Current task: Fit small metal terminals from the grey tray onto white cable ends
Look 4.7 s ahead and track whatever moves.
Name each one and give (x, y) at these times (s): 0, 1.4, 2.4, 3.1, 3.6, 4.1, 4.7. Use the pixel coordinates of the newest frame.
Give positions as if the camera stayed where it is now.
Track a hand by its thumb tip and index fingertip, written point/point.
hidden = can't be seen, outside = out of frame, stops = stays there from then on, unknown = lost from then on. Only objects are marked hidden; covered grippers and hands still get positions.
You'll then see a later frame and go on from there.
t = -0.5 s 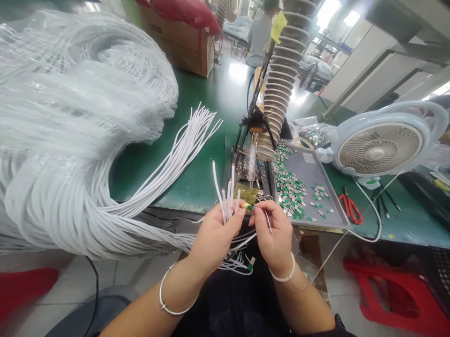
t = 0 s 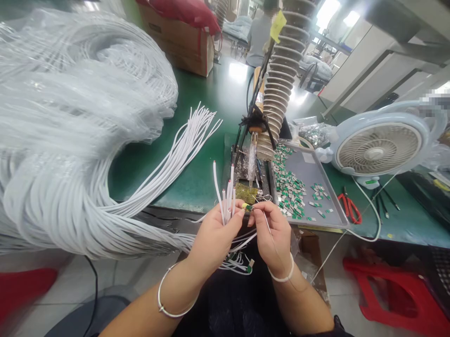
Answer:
bunch of white cables: (227, 206) (230, 192) (229, 194) (230, 189) (228, 196) (231, 200) (230, 192)
thin solder wire: (269, 228) (281, 236) (279, 239) (283, 238) (291, 280) (291, 282) (283, 238)
small green and metal terminal: (249, 208) (255, 193) (253, 196) (255, 192) (253, 200) (250, 205) (249, 194)
left hand: (220, 207)/(221, 205) (226, 191)/(225, 194) (225, 196)/(222, 196) (224, 191)/(224, 193) (223, 199)/(221, 199) (223, 206)/(220, 213) (223, 198)/(221, 202)
right hand: (232, 210)/(226, 210) (239, 211)/(233, 200) (238, 213)/(230, 203) (239, 211)/(233, 201) (241, 211)/(233, 199) (233, 209)/(226, 207) (239, 211)/(232, 201)

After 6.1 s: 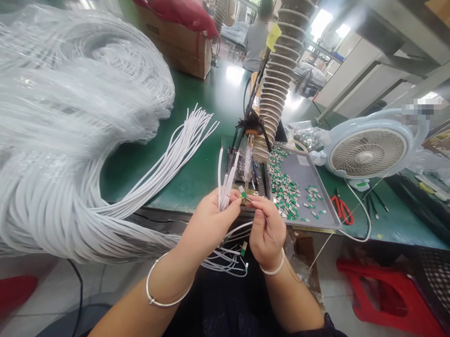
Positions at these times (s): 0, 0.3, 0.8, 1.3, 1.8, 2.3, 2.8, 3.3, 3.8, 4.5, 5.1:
bunch of white cables: (224, 194) (229, 213) (222, 220) (221, 211) (219, 209) (217, 208) (222, 209) (224, 211) (225, 212) (223, 205) (227, 195)
thin solder wire: (281, 255) (268, 243) (296, 236) (300, 239) (299, 235) (297, 219) (268, 224) (264, 225) (263, 228) (272, 268) (280, 250)
small green and metal terminal: (243, 195) (246, 218) (263, 246) (260, 232) (259, 235) (258, 237) (257, 236) hidden hidden hidden hidden
small green and metal terminal: hidden hidden hidden hidden (280, 206) (285, 198) (252, 208) (248, 211) (248, 213) (247, 207) (249, 196)
left hand: (217, 197)/(216, 199) (220, 214)/(221, 224) (215, 222)/(215, 227) (210, 219)/(211, 219) (208, 214)/(212, 215) (209, 211)/(210, 214) (215, 209)/(218, 210) (218, 213)/(217, 216) (219, 215)/(218, 216) (217, 208)/(215, 208) (219, 198)/(217, 201)
right hand: (233, 212)/(225, 203) (230, 219)/(220, 212) (259, 215)/(251, 208) (259, 205)/(255, 205) (259, 205)/(254, 206) (263, 198)/(258, 198) (233, 212)/(228, 207) (229, 216)/(226, 213) (229, 216)/(225, 216) (236, 220)/(231, 203) (234, 213)/(228, 202)

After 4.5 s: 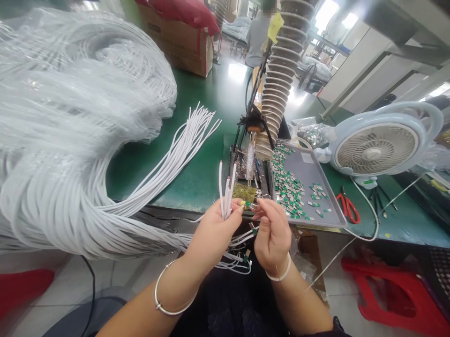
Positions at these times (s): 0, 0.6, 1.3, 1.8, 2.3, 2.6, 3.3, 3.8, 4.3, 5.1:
bunch of white cables: (226, 203) (230, 194) (228, 191) (227, 193) (225, 199) (228, 199) (230, 188) (229, 189) (227, 198) (230, 188)
thin solder wire: (276, 267) (284, 250) (276, 237) (284, 252) (279, 267) (281, 268) (278, 233) (276, 233) (272, 234) (276, 232)
small green and metal terminal: (250, 205) (252, 194) (252, 191) (250, 194) (248, 203) (247, 200) (247, 187) (247, 187) (245, 197) (246, 186)
left hand: (220, 206)/(218, 206) (221, 196)/(220, 199) (221, 192)/(220, 195) (220, 194)/(219, 196) (218, 204)/(217, 208) (220, 203)/(218, 209) (221, 194)/(220, 198) (220, 194)/(221, 194) (218, 200)/(218, 203) (220, 195)/(218, 196)
right hand: (239, 219)/(234, 201) (237, 211)/(231, 201) (236, 207)/(229, 197) (237, 210)/(230, 198) (230, 205)/(222, 203) (235, 208)/(229, 196) (237, 206)/(227, 197) (234, 204)/(226, 196) (233, 210)/(224, 203) (233, 207)/(224, 198)

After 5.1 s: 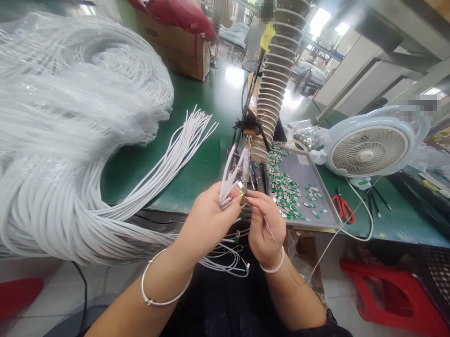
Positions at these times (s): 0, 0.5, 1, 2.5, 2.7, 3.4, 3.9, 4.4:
bunch of white cables: (226, 190) (228, 194) (227, 194) (213, 209) (215, 209) (221, 209) (221, 206) (225, 214)
thin solder wire: (271, 233) (272, 236) (271, 233) (280, 243) (299, 224) (294, 223) (274, 231) (262, 243)
small green and metal terminal: (242, 188) (244, 194) (243, 194) (262, 221) (263, 223) (263, 228) hidden hidden
small green and metal terminal: hidden hidden hidden hidden hidden (279, 204) (254, 209) (241, 216)
left hand: (216, 197)/(215, 198) (217, 200)/(215, 203) (218, 200)/(215, 204) (203, 207)/(210, 211) unknown
right hand: (230, 209)/(221, 200) (231, 211)/(222, 203) (231, 209)/(222, 202) (247, 224)/(238, 213) (261, 207)/(253, 202) (256, 202)/(253, 204) (238, 211)/(229, 212) (221, 217)/(216, 221)

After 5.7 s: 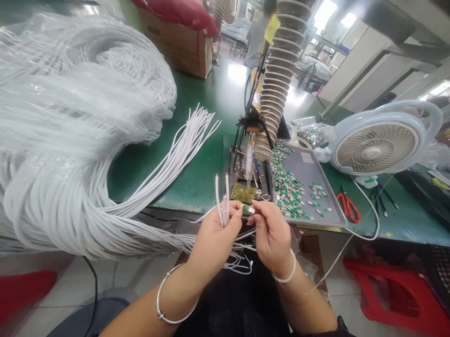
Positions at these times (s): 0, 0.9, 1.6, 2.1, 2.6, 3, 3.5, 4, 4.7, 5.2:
bunch of white cables: (224, 210) (228, 199) (230, 194) (230, 193) (228, 197) (227, 201) (230, 204) (230, 196) (228, 184) (227, 184)
thin solder wire: (269, 234) (293, 271) (291, 267) (291, 267) (292, 270) (293, 273) (293, 275) (293, 271) (288, 254) (288, 254)
small green and metal terminal: (248, 210) (251, 199) (252, 191) (253, 191) (250, 196) (251, 205) (250, 205) (250, 199) (248, 189) (248, 189)
left hand: (218, 209)/(214, 222) (223, 200)/(222, 203) (222, 195)/(224, 194) (222, 192)/(224, 192) (221, 197)/(221, 198) (223, 205)/(220, 207) (226, 210)/(225, 218) (223, 203)/(219, 210) (222, 192)/(220, 200) (222, 192)/(219, 199)
right hand: (233, 216)/(226, 204) (234, 213)/(228, 204) (232, 207)/(227, 197) (234, 206)/(228, 196) (234, 211)/(228, 201) (234, 207)/(226, 201) (234, 211)/(226, 205) (240, 212)/(237, 201) (233, 203)/(227, 195) (231, 202)/(225, 195)

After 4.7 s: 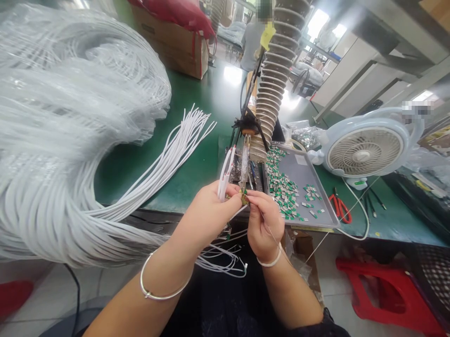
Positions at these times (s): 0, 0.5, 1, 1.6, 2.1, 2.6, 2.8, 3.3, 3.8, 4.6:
bunch of white cables: (223, 186) (222, 186) (222, 195) (217, 219) (224, 216) (229, 224) (231, 225) (234, 228) (227, 225) (223, 222)
thin solder wire: (281, 256) (281, 255) (271, 241) (299, 229) (291, 213) (294, 214) (294, 214) (270, 234) (269, 233) (261, 229)
small green and metal terminal: (243, 191) (243, 191) (241, 199) (271, 223) (258, 233) (259, 229) (258, 231) hidden hidden hidden
small green and metal terminal: hidden hidden hidden hidden hidden (276, 191) (278, 194) (252, 219) (249, 220) (242, 214)
left hand: (217, 194)/(215, 202) (217, 194)/(214, 201) (216, 202)/(211, 210) (205, 218)/(211, 217) (212, 217)/(213, 221) (216, 225)/(212, 228) (219, 226)/(214, 228) (220, 224)/(222, 233) (220, 220)/(216, 227) (216, 215)/(216, 223)
right hand: (228, 206)/(222, 198) (226, 204)/(220, 197) (228, 214)/(220, 205) (261, 214)/(252, 207) (252, 194)/(246, 197) (257, 192)/(249, 190) (258, 196)/(252, 195) (235, 221)/(226, 219) (231, 219)/(225, 218) (224, 213)/(222, 214)

